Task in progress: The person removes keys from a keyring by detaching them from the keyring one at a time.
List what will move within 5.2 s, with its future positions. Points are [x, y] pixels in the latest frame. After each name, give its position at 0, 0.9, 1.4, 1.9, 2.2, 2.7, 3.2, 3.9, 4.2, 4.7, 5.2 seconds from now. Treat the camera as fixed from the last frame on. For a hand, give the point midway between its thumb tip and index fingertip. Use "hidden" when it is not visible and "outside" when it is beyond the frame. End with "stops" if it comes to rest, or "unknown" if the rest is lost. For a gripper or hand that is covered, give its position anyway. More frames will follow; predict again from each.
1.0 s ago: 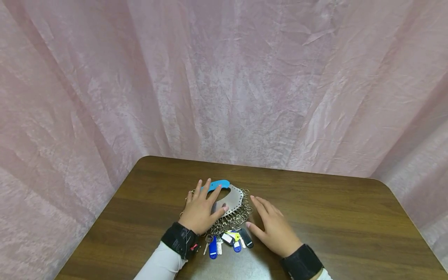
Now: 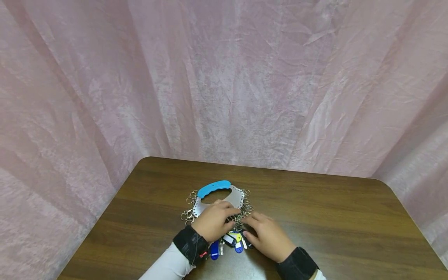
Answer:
key with black tag: [246, 239] [248, 240] [247, 240] [248, 239] [248, 238] [247, 234] [248, 233] [249, 232] stops
left hand: [235, 215] [232, 225] [231, 226] [231, 226] [232, 226] [237, 222] [239, 218] stops

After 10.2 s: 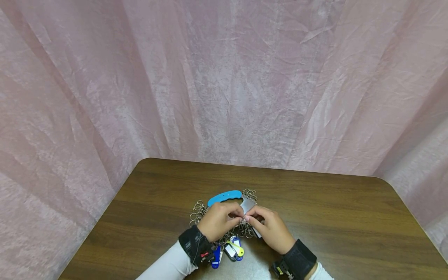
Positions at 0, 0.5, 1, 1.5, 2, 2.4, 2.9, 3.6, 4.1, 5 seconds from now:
key with black tag: [255, 230] [251, 230] [249, 234] [250, 236] [249, 230] stops

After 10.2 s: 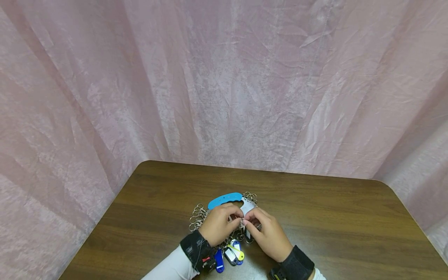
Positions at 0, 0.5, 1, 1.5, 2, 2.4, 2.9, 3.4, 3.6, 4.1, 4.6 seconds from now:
key with black tag: [248, 233] [247, 233] [247, 233] [247, 233] [247, 233] [247, 233] [247, 232] [249, 231] [250, 230] [256, 226] [264, 219]
right hand: [241, 220] [240, 222] [240, 222] [240, 222] [241, 221] [241, 221] [242, 219] [244, 219] [245, 217] [251, 213] [260, 207]

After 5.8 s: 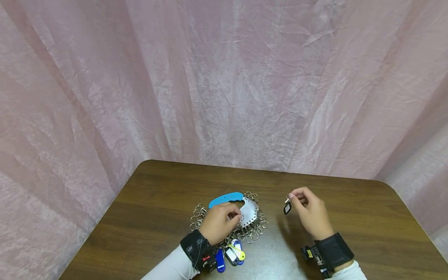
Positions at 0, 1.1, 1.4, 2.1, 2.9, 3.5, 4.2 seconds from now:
key with black tag: [287, 207] [306, 213] [311, 214] [317, 216] [318, 219] [320, 220] [322, 221]
right hand: [288, 195] [307, 200] [312, 200] [319, 203] [324, 210] [326, 214] [326, 214]

